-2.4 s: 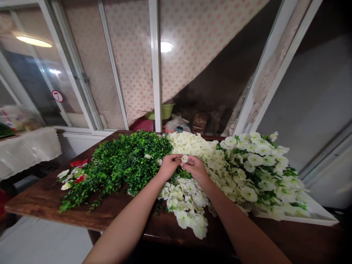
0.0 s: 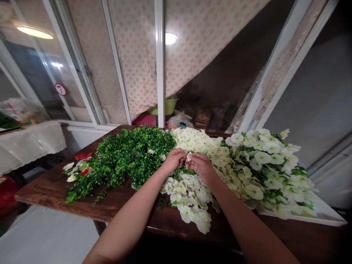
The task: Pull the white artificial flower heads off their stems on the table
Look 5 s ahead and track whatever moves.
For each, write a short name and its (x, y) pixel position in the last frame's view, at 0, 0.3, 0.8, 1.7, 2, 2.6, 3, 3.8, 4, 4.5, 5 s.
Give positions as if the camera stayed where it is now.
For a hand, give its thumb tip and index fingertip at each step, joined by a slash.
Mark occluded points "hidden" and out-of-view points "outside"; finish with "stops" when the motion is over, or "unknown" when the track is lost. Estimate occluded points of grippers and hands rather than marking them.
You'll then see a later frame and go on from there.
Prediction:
white artificial flower head: (189, 156) (190, 157) (191, 158) (189, 156) (189, 156) (191, 156) (191, 158) (221, 140) (230, 129) hidden hidden
small green plastic stem: (185, 157) (186, 157) (187, 158) (186, 158) (186, 158) (187, 158) (188, 158) (225, 131) (234, 123) hidden hidden
left hand: (189, 152)/(183, 157) (189, 152)/(184, 158) (191, 152)/(184, 158) (189, 151)/(185, 158) (190, 152)/(185, 159) (189, 151)/(186, 157) (190, 155)/(187, 159) (179, 144)/(184, 151) (180, 145)/(184, 152) (184, 149)/(184, 155) (179, 149)/(180, 152)
right hand: (190, 156)/(188, 159) (190, 155)/(191, 160) (190, 156)/(192, 161) (190, 156)/(192, 161) (190, 156)/(190, 160) (191, 155)/(191, 158) (191, 157)/(190, 161) (222, 137)/(225, 140) (230, 127)/(232, 129) (207, 137)/(200, 136) (197, 163)/(191, 160)

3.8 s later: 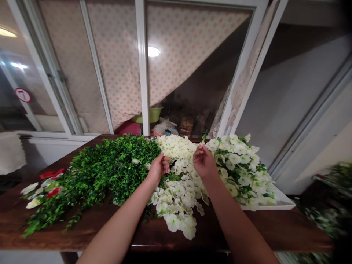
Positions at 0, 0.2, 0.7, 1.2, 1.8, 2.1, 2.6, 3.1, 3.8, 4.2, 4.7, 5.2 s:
white artificial flower head: (201, 146) (208, 136) hidden hidden hidden hidden hidden hidden hidden hidden hidden hidden
small green plastic stem: (203, 138) (211, 130) hidden hidden hidden hidden hidden hidden hidden hidden hidden hidden
left hand: (164, 152)/(169, 159) (165, 153)/(169, 160) (169, 157)/(169, 162) (165, 157)/(166, 160) (167, 161)/(168, 159) (173, 163)/(174, 164) (175, 167)/(175, 167) (170, 174)/(167, 173) (169, 172)/(168, 172) (169, 165)/(173, 164) (171, 167)/(177, 169) (176, 164)/(173, 171)
right hand: (202, 143)/(204, 146) (208, 134)/(209, 135) (188, 144)/(183, 143) (182, 170)/(176, 167) (180, 166)/(176, 165) (176, 166)/(175, 162) (175, 166)/(175, 168) (181, 162)/(182, 165) (178, 164)/(179, 168) (180, 162)/(181, 165) stops

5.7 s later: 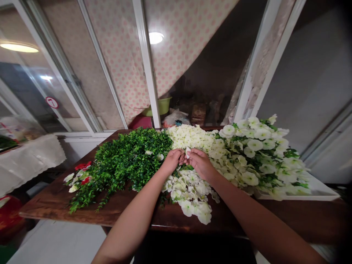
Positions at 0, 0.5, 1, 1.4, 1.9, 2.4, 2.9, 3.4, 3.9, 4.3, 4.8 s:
white artificial flower head: (188, 153) (189, 152) (188, 153) (188, 152) (190, 154) (240, 116) hidden hidden hidden hidden hidden
small green plastic stem: (184, 155) (185, 156) (185, 156) (185, 156) (184, 153) (237, 104) hidden hidden hidden hidden hidden
left hand: (183, 152)/(181, 160) (185, 152)/(182, 159) (186, 153)/(184, 160) (187, 153)/(184, 160) (178, 145)/(184, 153) (177, 148)/(180, 152) (179, 150)/(182, 154) (179, 150)/(181, 155) (180, 152)/(181, 156) (184, 151)/(184, 154) (183, 151)/(183, 152)
right hand: (188, 152)/(188, 156) (189, 152)/(189, 156) (188, 153)/(188, 157) (188, 153)/(188, 157) (192, 149)/(194, 153) (243, 105)/(246, 108) (254, 107)/(266, 106) (205, 143)/(205, 142) (192, 155)/(192, 156) (186, 150)/(186, 153) (186, 150)/(187, 153)

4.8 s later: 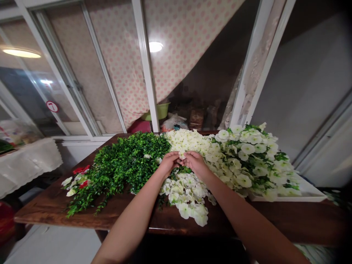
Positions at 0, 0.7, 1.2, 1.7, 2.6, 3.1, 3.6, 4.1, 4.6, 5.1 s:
left hand: (180, 154)/(180, 156) (182, 155)/(181, 160) (180, 165)/(179, 165) (180, 163)/(180, 164) (181, 158)/(178, 165) (181, 158)/(176, 162) (181, 157)/(176, 163) (181, 157)/(177, 163) (182, 158)/(180, 165) (183, 157)/(180, 160)

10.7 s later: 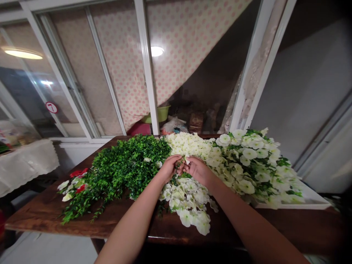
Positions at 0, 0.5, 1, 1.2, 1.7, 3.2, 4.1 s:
white artificial flower head: (187, 161) (187, 160) (187, 161) (187, 163) (218, 138) hidden hidden
small green plastic stem: (180, 164) (182, 164) (182, 163) (182, 164) (211, 129) hidden hidden
left hand: (183, 157)/(183, 162) (184, 159)/(184, 161) (184, 160)/(184, 162) (185, 161)/(185, 163) (178, 156)/(179, 151) (184, 174)/(186, 170) (183, 162)/(181, 159)
right hand: (187, 158)/(186, 162) (186, 159)/(187, 161) (186, 160)/(187, 161) (186, 162)/(186, 161) (215, 138)/(215, 140) (195, 160)/(190, 156) (189, 160)/(188, 160)

